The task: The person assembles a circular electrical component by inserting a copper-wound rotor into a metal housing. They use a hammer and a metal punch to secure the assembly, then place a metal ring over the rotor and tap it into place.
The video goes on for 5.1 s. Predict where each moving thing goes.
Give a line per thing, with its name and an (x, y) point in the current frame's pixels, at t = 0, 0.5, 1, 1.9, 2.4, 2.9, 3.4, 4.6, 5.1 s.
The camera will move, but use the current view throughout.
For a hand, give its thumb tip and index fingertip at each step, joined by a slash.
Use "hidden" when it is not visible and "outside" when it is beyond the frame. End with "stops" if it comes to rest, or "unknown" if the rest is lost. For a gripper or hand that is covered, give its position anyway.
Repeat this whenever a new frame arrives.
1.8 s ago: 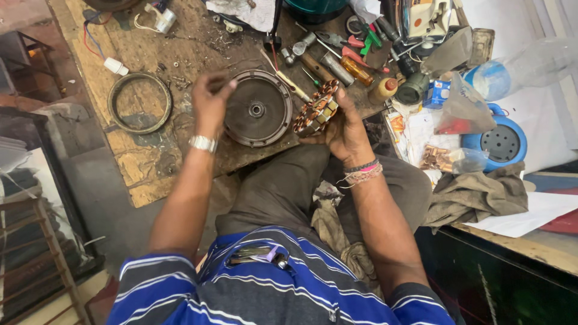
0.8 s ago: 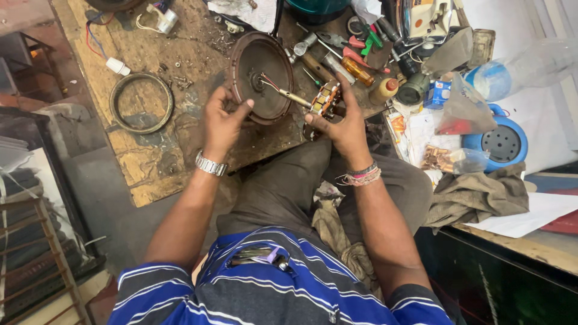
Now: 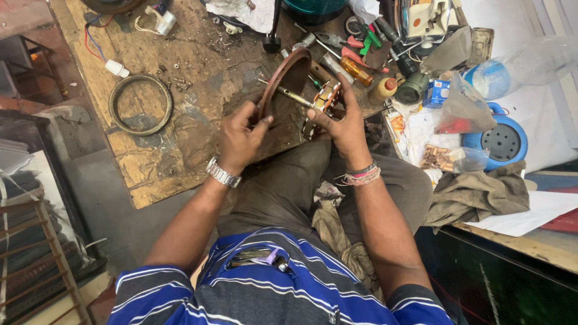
reddish-brown round metal housing: (284, 85) (315, 103) (310, 103) (264, 102) (264, 107) (261, 106) (267, 116) stops
copper-wound rotor with shaft: (322, 108) (311, 100) (299, 88) (264, 97) (269, 106) (267, 102) hidden hidden hidden
tubular steel punch: (337, 68) (337, 68) (337, 68) (337, 68) (337, 68) (328, 53) (308, 91) (243, 123) (253, 95)
left hand: (268, 116)/(257, 116) (267, 134)/(272, 122) (258, 110)/(287, 111) (247, 116)/(239, 100) (249, 116)/(235, 103) (253, 120)/(228, 99) (273, 97)/(270, 92) (256, 124)/(255, 96) (281, 101)/(279, 79)
right hand: (308, 115)/(338, 72) (353, 96)/(311, 94) (351, 103)/(322, 88) (301, 116)/(300, 98) (351, 75)/(345, 62) (340, 67)/(345, 48) (330, 88)/(339, 76) (297, 107)/(288, 72) (334, 92)/(339, 73)

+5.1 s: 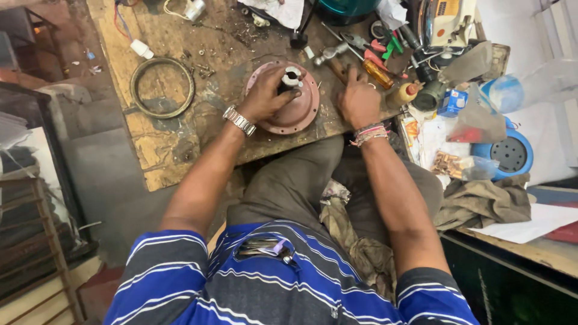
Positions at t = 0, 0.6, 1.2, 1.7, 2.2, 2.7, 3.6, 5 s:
wooden-handled ball-peen hammer: (339, 70) (332, 89) (307, 97) (347, 67) (316, 94) (557, 111) (372, 58) (360, 91)
right hand: (348, 92)/(355, 74) (340, 108)/(363, 88) (343, 117)/(357, 79) (355, 131)/(363, 97) (333, 122)/(340, 86) (422, 120)/(439, 80) (385, 108)/(395, 94) (338, 129)/(349, 108)

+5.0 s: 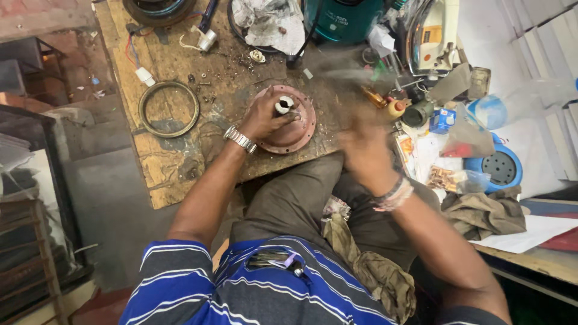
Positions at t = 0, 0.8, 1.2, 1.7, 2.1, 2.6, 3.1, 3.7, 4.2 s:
wooden-handled ball-peen hammer: (354, 97) (359, 86) (311, 116) (320, 106) (546, 165) (504, 122) (482, 95) (327, 103) (542, 162)
left hand: (296, 117)/(292, 95) (295, 115)/(290, 94) (295, 116)/(289, 95) (287, 117)/(285, 92) (289, 117)/(284, 94) (288, 115)/(283, 94) (290, 113)/(284, 93) (283, 119)/(282, 92) (287, 117)/(282, 91)
right hand: (335, 140)/(343, 121) (367, 130)/(373, 107) (325, 141)/(331, 118) (327, 135)/(339, 125) (400, 139)/(414, 113) (378, 149)/(393, 126) (399, 154)/(420, 120) (334, 137)/(348, 135) (415, 135)/(430, 108)

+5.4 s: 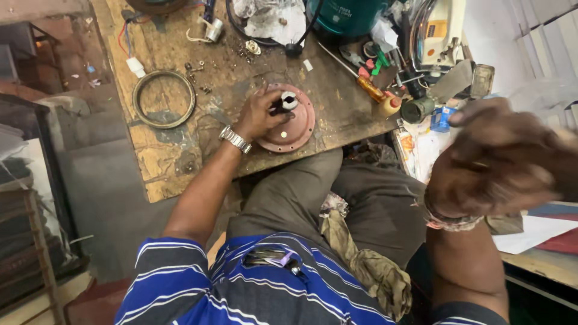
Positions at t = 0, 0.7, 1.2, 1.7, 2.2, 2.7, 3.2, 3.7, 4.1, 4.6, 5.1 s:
reddish-brown round metal housing: (286, 123) (286, 123) (286, 123) (286, 123) (288, 116) (263, 91) (305, 115) (305, 110) (307, 111) (294, 103) (296, 108)
copper-wound rotor with shaft: hidden hidden (273, 126) (273, 126) (269, 116) (280, 115) (293, 115) (308, 114) (306, 119) (294, 107) (297, 113)
tubular steel punch: (286, 102) (276, 102) (226, 73) (228, 95) (229, 116) stops
wooden-handled ball-peen hammer: (551, 167) (349, 103) (342, 105) (351, 100) stops
small green screwdriver: hidden hidden hidden hidden hidden (295, 114) (358, 104) (362, 107) stops
left hand: (290, 118)/(285, 96) (283, 114)/(280, 95) (244, 86)/(235, 73) (252, 134)/(237, 93) (282, 113)/(248, 78) (240, 79)/(205, 60) (296, 101)/(278, 91) (284, 93)/(305, 94) (295, 111)/(297, 85) (280, 93)/(309, 95) (273, 81)/(311, 97)
right hand: (467, 166)/(481, 124) (346, 127)/(359, 130) (344, 135)/(356, 118) (324, 143)/(327, 122) (316, 140)/(318, 124) (300, 128)/(306, 117) (356, 119)/(361, 109) (296, 152)/(320, 99) (310, 136)/(320, 135) (329, 122)/(329, 133) (327, 122)/(336, 135)

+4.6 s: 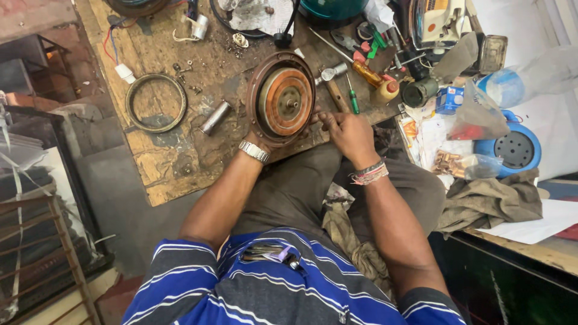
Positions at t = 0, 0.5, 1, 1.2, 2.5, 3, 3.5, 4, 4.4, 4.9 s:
reddish-brown round metal housing: (282, 99) (282, 105) (284, 111) (288, 103) (287, 101) (287, 101) (287, 101) (289, 106) (286, 104) (282, 105)
large metal ring: (156, 103) (156, 103) (156, 103) (156, 103) (156, 103) (155, 109) (256, 76) (292, 102) (291, 99) (288, 103)
left hand: (273, 87)/(302, 87) (262, 77)/(303, 90) (271, 92)/(292, 109) (267, 101)/(274, 113) (207, 91)/(192, 96) (146, 124)/(135, 124) (222, 86)/(214, 59) (277, 92)/(275, 80) (274, 93)/(263, 71) (271, 99)/(266, 90)
right hand: (324, 114)/(326, 126) (322, 114)/(333, 127) (319, 118)/(333, 127) (319, 120)/(332, 125) (317, 123)/(324, 122) (317, 124)/(323, 122) (337, 102)/(329, 92) (320, 114)/(318, 109) (311, 118)/(311, 108) (314, 111)/(321, 99)

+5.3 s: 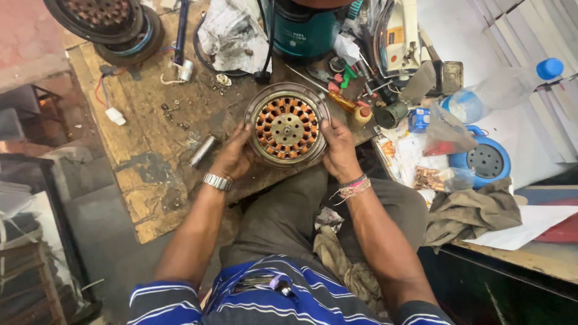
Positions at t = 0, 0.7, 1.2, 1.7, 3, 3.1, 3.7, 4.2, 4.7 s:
reddish-brown round metal housing: (287, 125) (280, 138) (264, 116) (251, 109) (255, 132) (256, 132) (260, 132) stops
copper-wound rotor with shaft: (287, 128) (282, 139) (266, 117) (252, 109) (261, 133) (262, 134) stops
large metal ring: (287, 126) (280, 138) (264, 116) (250, 110) (258, 132) (260, 133) (263, 133) stops
wooden-handled ball-peen hammer: (312, 118) (312, 118) (303, 118) (298, 136) (323, 124) (319, 126) (317, 111) (322, 112) (322, 112)
small green screwdriver: (328, 123) (328, 123) (328, 123) (328, 123) (328, 123) (328, 123) (328, 123) (297, 124) (321, 114)
left hand: (251, 127)/(259, 116) (252, 140)/(260, 129) (242, 132)/(244, 120) (229, 127)/(232, 113) (247, 143)/(236, 121) (248, 143)/(239, 124) (253, 143)/(246, 124) stops
right hand: (325, 122)/(314, 116) (327, 120)/(321, 114) (319, 134)/(323, 113) (313, 150)/(326, 131) (322, 143)/(333, 122) (321, 146)/(326, 122) (321, 134)/(319, 126) (294, 144)/(295, 129) (313, 139)/(312, 122)

